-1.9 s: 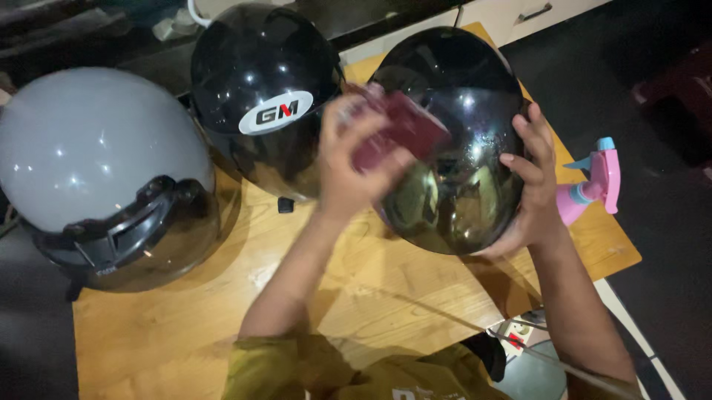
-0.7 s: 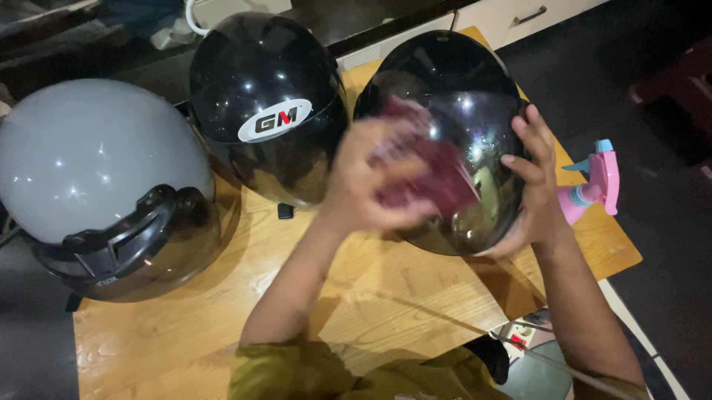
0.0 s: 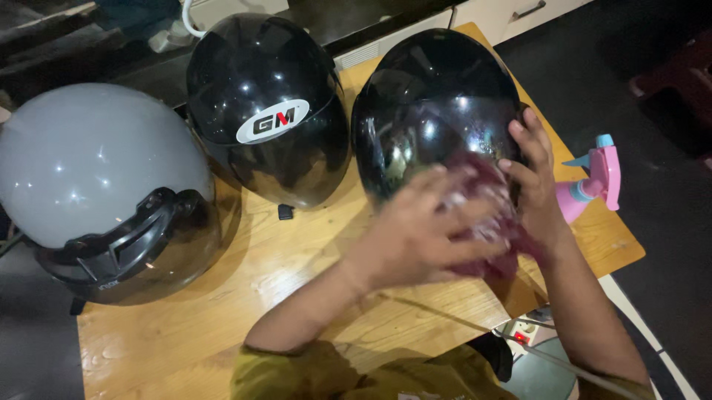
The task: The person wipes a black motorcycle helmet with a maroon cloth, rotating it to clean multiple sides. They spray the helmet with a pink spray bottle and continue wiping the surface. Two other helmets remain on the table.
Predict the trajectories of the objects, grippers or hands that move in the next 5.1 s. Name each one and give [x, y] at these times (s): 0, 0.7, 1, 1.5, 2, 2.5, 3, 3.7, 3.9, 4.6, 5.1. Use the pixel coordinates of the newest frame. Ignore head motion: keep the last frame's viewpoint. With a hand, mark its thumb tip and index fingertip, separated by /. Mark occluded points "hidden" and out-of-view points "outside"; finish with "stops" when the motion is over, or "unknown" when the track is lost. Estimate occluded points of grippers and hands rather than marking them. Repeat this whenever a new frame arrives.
maroon cloth: [481, 217] [406, 134] [406, 203] [393, 186] [431, 212] [432, 192] [427, 169] [449, 188] [412, 140] [460, 195] [429, 170]
left hand: [474, 268]/[500, 238] [437, 162]/[427, 133] [419, 235]/[401, 208] [406, 203]/[380, 170] [444, 242]/[429, 209] [432, 229]/[429, 195] [440, 208]/[439, 168] [445, 233]/[451, 192] [424, 183]/[409, 145] [458, 229]/[464, 164] [432, 213]/[435, 152]
right hand: [468, 244]/[502, 161] [474, 247]/[501, 160] [477, 250]/[503, 157] [485, 244]/[510, 150] [471, 247]/[504, 161] [466, 249]/[500, 163] [463, 248]/[498, 165] [465, 260]/[500, 162] [457, 258]/[484, 165] [457, 250]/[484, 162] [455, 247]/[484, 161]

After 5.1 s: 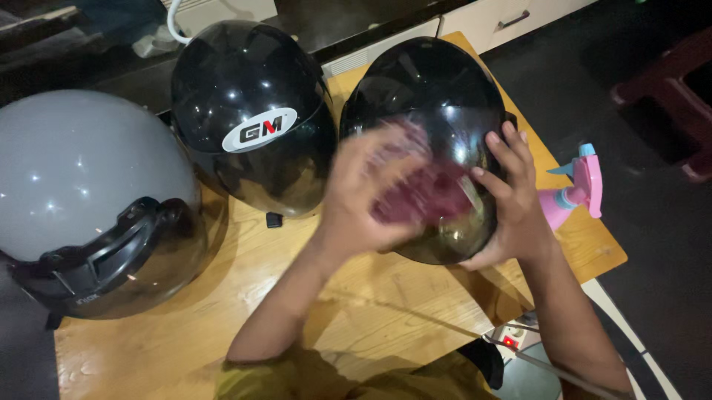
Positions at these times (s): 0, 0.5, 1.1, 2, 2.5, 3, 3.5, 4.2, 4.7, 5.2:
maroon cloth: [418, 181] [390, 149] [407, 171] [408, 172] [425, 192] [441, 202] [417, 189] [409, 181] [425, 195] [397, 174]
left hand: [422, 224]/[424, 164] [411, 186]/[386, 131] [420, 208]/[396, 151] [432, 203]/[394, 142] [428, 237]/[418, 179] [437, 249]/[434, 197] [413, 232]/[414, 180] [411, 236]/[423, 167] [418, 251]/[446, 216] [399, 214]/[397, 172]
right hand: [446, 256]/[473, 172] [444, 259]/[472, 172] [444, 253]/[471, 170] [444, 252]/[470, 170] [452, 247]/[479, 143] [457, 199]/[475, 123] [474, 146]/[465, 111] [472, 136]/[457, 102] [477, 109]/[459, 96] [489, 133]/[498, 82]

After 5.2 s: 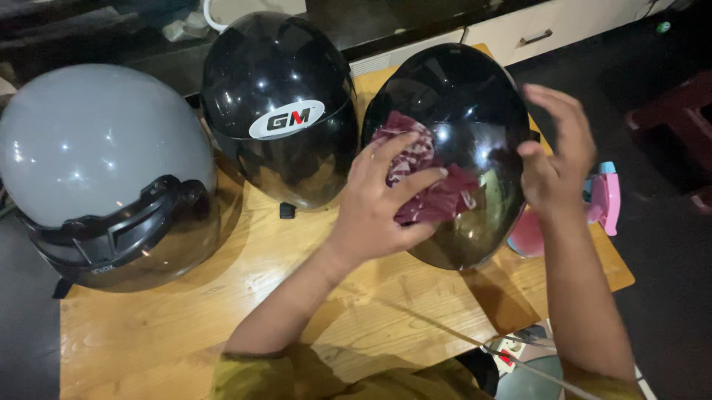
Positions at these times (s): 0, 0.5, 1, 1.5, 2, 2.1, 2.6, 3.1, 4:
maroon cloth: [423, 173] [418, 183] [399, 166] [413, 170] [453, 219] [425, 200] [397, 158] [408, 163] [433, 173]
left hand: [420, 213]/[424, 171] [411, 209]/[428, 173] [421, 202]/[441, 155] [437, 218]/[432, 152] [448, 259]/[472, 200] [442, 231]/[445, 174] [425, 188]/[398, 113] [437, 207]/[406, 126] [413, 206]/[450, 168]
right hand: [520, 139]/[530, 92] [460, 255]/[498, 191] [454, 273]/[495, 190] [446, 262]/[489, 181] [444, 254]/[488, 179] [445, 260]/[487, 181] stops

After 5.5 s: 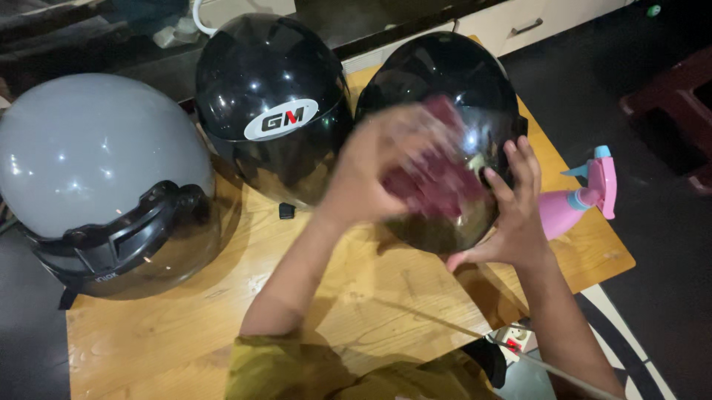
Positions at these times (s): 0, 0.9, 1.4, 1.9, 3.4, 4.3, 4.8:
maroon cloth: [434, 164] [446, 164] [485, 154] [474, 157] [495, 161] [504, 152] [524, 149]
left hand: [436, 205]/[438, 136] [449, 201]/[441, 137] [448, 259]/[445, 134] [415, 256]/[440, 137] [403, 246]/[444, 176] [409, 252]/[438, 180] [400, 254]/[439, 182]
right hand: [446, 268]/[486, 174] [453, 271]/[488, 167] [467, 200]/[489, 171] [464, 191]/[489, 190] [508, 192]/[512, 179] [493, 171]/[518, 153] [503, 185]/[553, 123]

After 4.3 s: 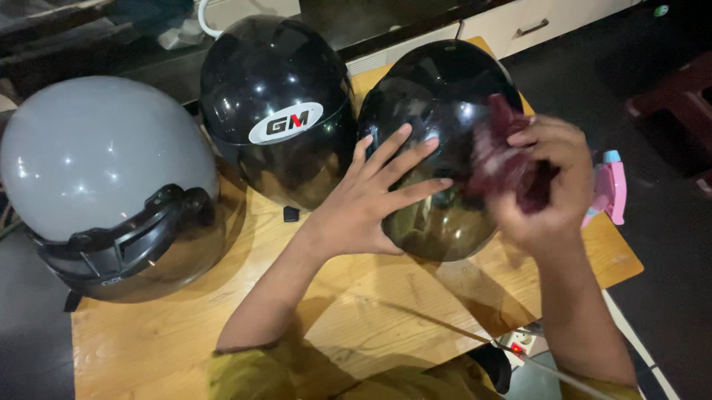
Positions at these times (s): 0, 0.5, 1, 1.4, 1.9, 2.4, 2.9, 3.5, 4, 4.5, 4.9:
maroon cloth: [512, 158] [532, 155] [518, 164] [519, 165] [500, 167] [515, 176] [494, 204] [513, 180] [536, 162] [536, 152] [528, 154]
left hand: [415, 258]/[445, 186] [405, 260]/[446, 188] [403, 270]/[446, 188] [410, 271]/[443, 185] [420, 263]/[443, 180] [421, 259]/[443, 177] [418, 259]/[444, 177] [408, 254]/[444, 176] [410, 254]/[445, 178] [414, 250]/[443, 177] [422, 260]/[444, 176]
right hand: [500, 177]/[526, 159] [510, 191]/[562, 128] [523, 195]/[534, 150] [523, 192]/[534, 151] [513, 211]/[508, 173] [496, 200]/[525, 181] [469, 235]/[535, 190] [477, 206]/[523, 168] [517, 165]/[541, 147] [505, 164]/[539, 131] [503, 181]/[533, 129]

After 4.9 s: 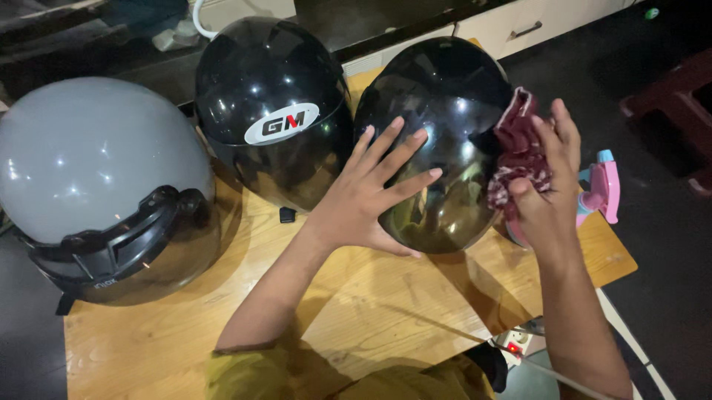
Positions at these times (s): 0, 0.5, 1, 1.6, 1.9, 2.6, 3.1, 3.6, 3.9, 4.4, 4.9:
maroon cloth: [518, 153] [506, 143] [476, 146] [461, 141] [512, 108] [471, 140] [476, 165] [488, 194] [479, 182] [476, 195] [518, 184]
left hand: [416, 260]/[436, 176] [416, 259]/[437, 175] [416, 256]/[419, 148] [420, 256]/[409, 139] [420, 255]/[406, 139] [418, 253]/[402, 140] [419, 256]/[402, 141] [418, 255]/[411, 142] [418, 255]/[412, 144] stops
right hand: [494, 180]/[523, 128] [496, 164]/[511, 129] [469, 169]/[481, 143] [461, 175]/[472, 146] [499, 107]/[514, 73] [462, 171]/[474, 135] [469, 200]/[482, 170] [471, 219]/[491, 197] [455, 231]/[487, 199] [455, 216]/[482, 198] [490, 182]/[525, 153]

